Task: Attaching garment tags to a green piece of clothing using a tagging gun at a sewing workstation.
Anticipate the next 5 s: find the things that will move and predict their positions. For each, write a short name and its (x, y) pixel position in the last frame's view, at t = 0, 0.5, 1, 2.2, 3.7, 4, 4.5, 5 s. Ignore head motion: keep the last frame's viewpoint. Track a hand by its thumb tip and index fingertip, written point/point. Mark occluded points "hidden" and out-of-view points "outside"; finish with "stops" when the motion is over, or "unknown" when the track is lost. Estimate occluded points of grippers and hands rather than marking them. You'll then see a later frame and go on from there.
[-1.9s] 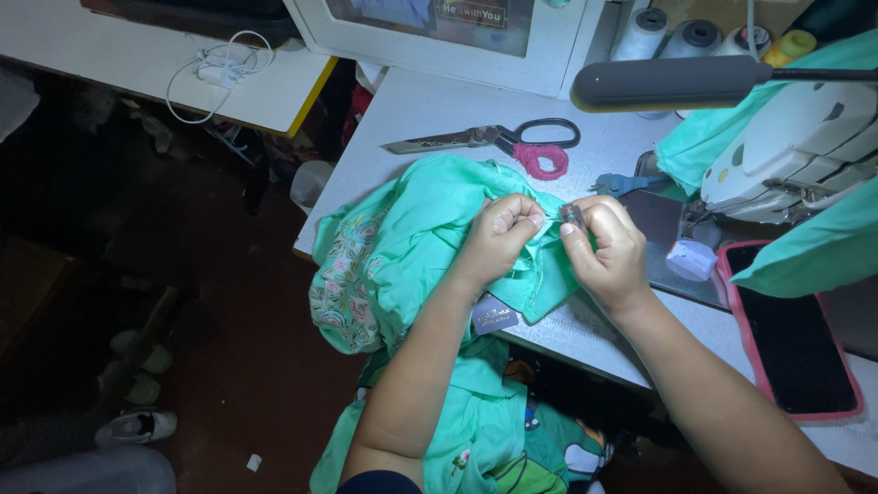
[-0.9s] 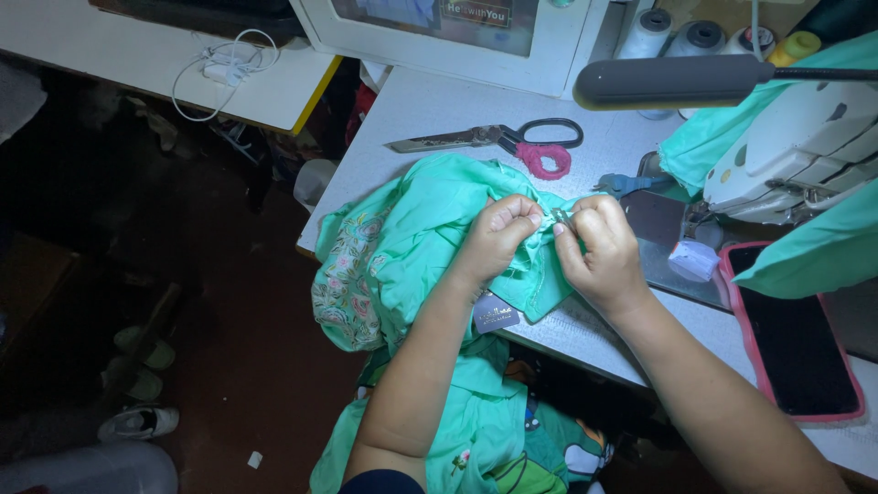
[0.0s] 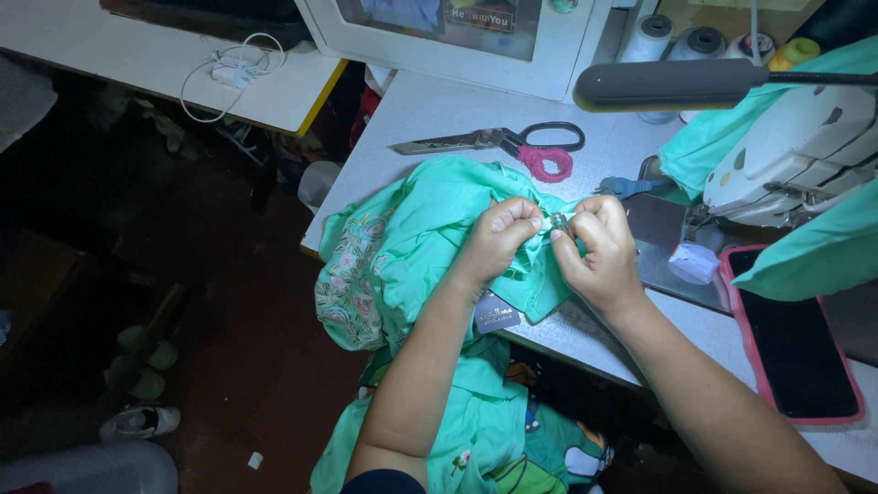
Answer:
small metal razor blade: (558, 222) (566, 222) (561, 221) (556, 223) (551, 227) (547, 229) (542, 234) (541, 236)
left hand: (540, 221)/(544, 226) (536, 218)/(540, 224) (531, 217)/(534, 221) (541, 226)/(543, 225) (522, 198)/(529, 222) (526, 201)/(534, 219) stops
right hand: (558, 227)/(573, 245) (565, 228)/(582, 243) (562, 227)/(577, 244) (554, 229)/(571, 245) (548, 231)/(566, 248) (544, 233)/(564, 249) (536, 240)/(555, 252) (536, 242)/(556, 255)

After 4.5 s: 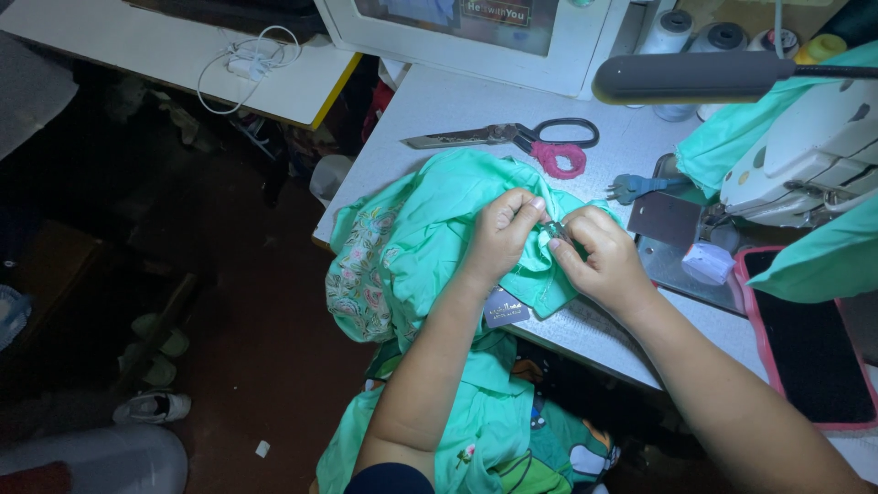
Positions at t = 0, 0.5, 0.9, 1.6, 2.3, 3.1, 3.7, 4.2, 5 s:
left hand: (543, 197)/(547, 216) (544, 199)/(547, 217) (544, 199)/(547, 216) (544, 202)/(547, 214) (543, 204)/(541, 172) (544, 204)/(542, 172) (548, 209)/(551, 182) (551, 210)/(555, 189) (551, 210)/(557, 192)
right hand: (547, 236)/(567, 249) (548, 238)/(567, 251) (548, 239)/(569, 251) (550, 241)/(568, 252) (550, 243)/(569, 254) (548, 246)/(566, 254) (546, 250)/(565, 259) stops

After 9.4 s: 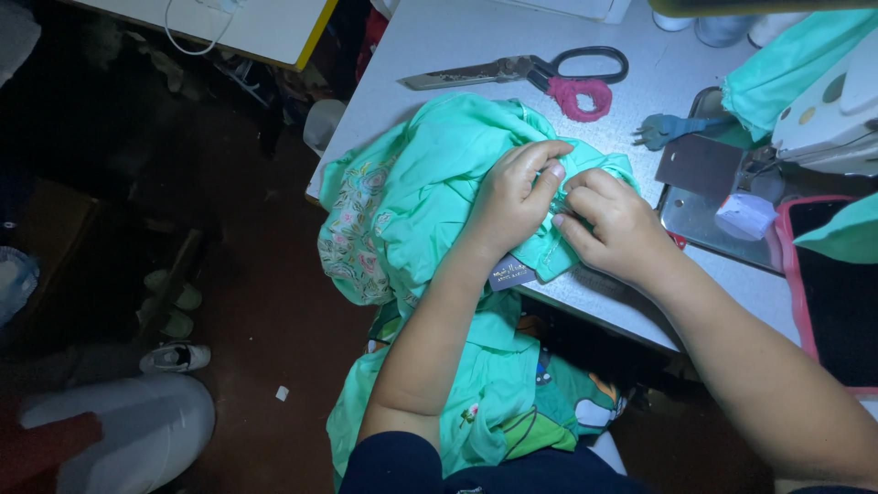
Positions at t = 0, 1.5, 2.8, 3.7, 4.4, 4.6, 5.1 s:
mint green embroidered garment: (440, 209) (439, 229) (440, 235) stops
small metal razor blade: hidden (593, 189) (572, 215) (566, 217) (569, 214) (566, 215) (579, 213)
left hand: (561, 165)/(571, 147) (549, 195)/(556, 193) (544, 213)/(551, 215) (544, 213)/(554, 217) (537, 211)/(548, 217) (536, 212)/(548, 218) (519, 210)/(532, 217)
right hand: (556, 214)/(574, 218) (585, 204)/(598, 210) (569, 217)/(584, 235) (563, 218)/(575, 233) (570, 214)/(586, 231) (566, 215)/(577, 229) (573, 215)/(598, 233)

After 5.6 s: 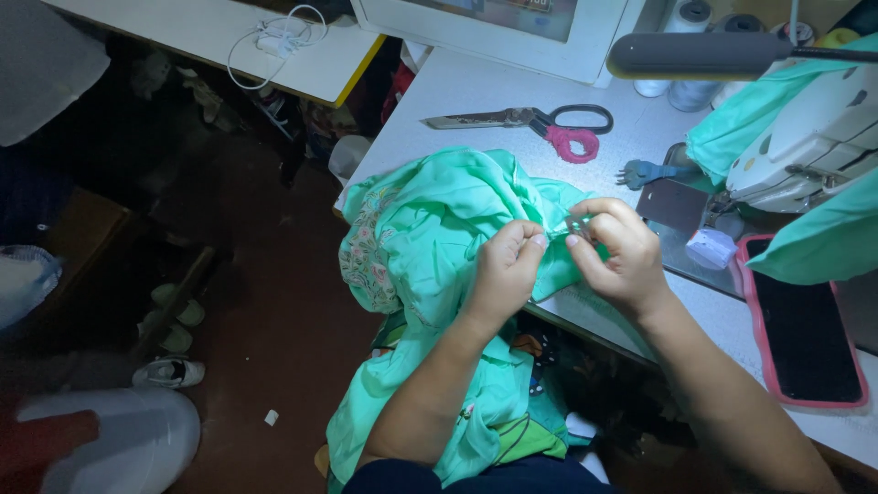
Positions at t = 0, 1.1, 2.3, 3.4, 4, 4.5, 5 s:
mint green embroidered garment: (453, 252) (448, 271) stops
small metal razor blade: (578, 226) (562, 268) (576, 278) (563, 272) (563, 272) (567, 273) (562, 268)
left hand: (539, 240)/(546, 240) (537, 262)/(545, 268) (543, 271)/(541, 252) (536, 268)/(543, 267) (532, 270)/(539, 268) stops
right hand: (567, 231)/(590, 250) (554, 268)/(565, 284) (566, 288)/(583, 303) (557, 272)/(569, 292) stops

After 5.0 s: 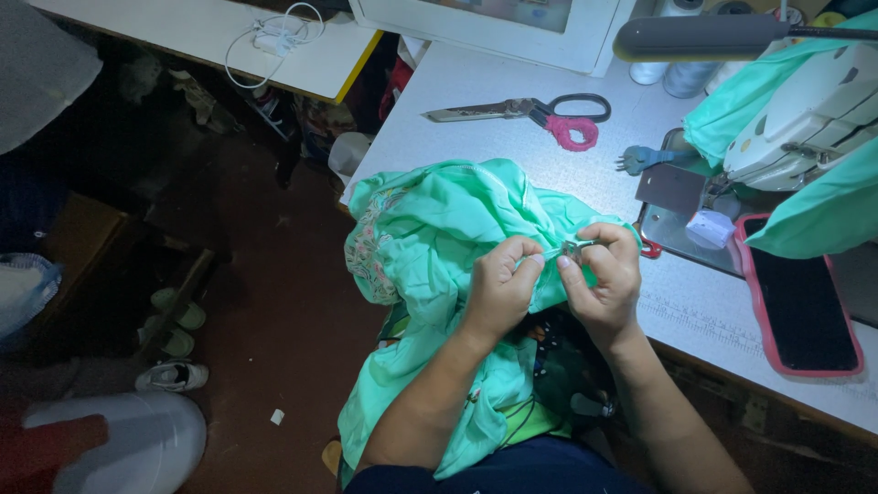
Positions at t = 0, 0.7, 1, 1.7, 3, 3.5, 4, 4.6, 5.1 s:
small metal razor blade: (569, 250) (593, 262) (588, 252) (569, 247) (559, 249) (563, 248) (561, 249) (579, 242) (558, 248)
left hand: (535, 257)/(545, 256) (548, 252)/(540, 249) (546, 250)/(545, 245) (535, 248)/(539, 253) (528, 253)/(532, 260) (520, 255)/(524, 266) (519, 256)/(521, 266) (544, 257)/(543, 245) (534, 248)/(544, 243)
right hand: (565, 250)/(580, 270) (585, 275)/(596, 289) (579, 257)/(585, 270) (560, 250)/(576, 266) (557, 248)/(570, 264) (559, 250)/(574, 265) (554, 249)/(566, 258) (569, 250)/(581, 263) (551, 252)/(568, 271)

